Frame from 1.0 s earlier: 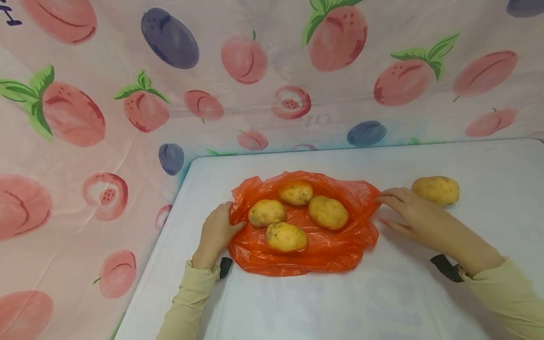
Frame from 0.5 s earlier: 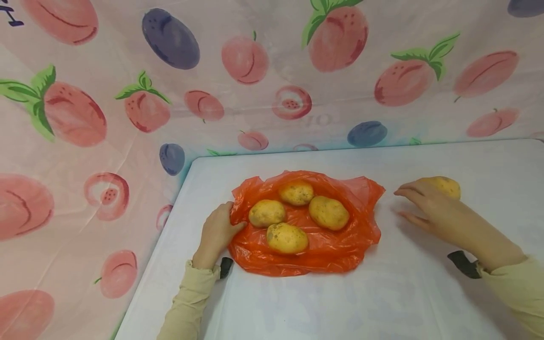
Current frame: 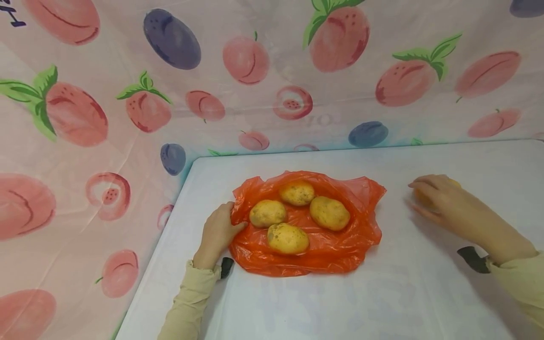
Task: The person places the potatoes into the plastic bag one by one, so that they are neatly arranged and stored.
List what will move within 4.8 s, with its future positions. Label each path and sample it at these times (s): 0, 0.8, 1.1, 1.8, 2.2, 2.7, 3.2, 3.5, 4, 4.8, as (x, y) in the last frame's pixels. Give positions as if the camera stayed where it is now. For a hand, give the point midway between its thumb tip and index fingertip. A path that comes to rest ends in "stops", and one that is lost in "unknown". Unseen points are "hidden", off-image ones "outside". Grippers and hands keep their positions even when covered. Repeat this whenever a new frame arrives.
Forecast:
yellow potato: (438, 192) (434, 192) (435, 191) (437, 190) (430, 186) (422, 183) (411, 180) (405, 178) (395, 175) (375, 174)
right hand: (408, 198) (423, 197) (424, 195) (426, 196) (422, 191) (414, 188) (404, 185) (398, 182) (386, 177) (370, 178)

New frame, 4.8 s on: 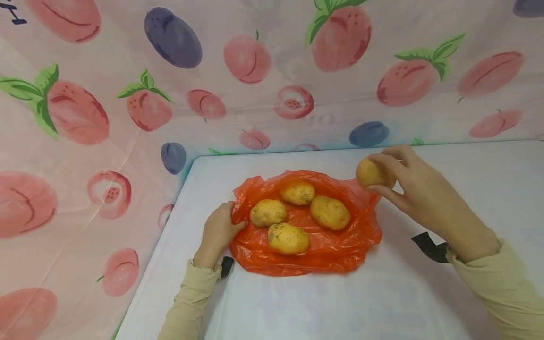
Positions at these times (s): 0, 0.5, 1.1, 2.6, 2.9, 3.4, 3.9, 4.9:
yellow potato: (377, 174) (363, 177) (347, 186) (324, 221) (325, 227) (328, 235) (329, 239) hidden
right hand: (371, 178) (358, 180) (340, 191) (313, 224) (313, 229) (317, 235) (318, 238) unknown

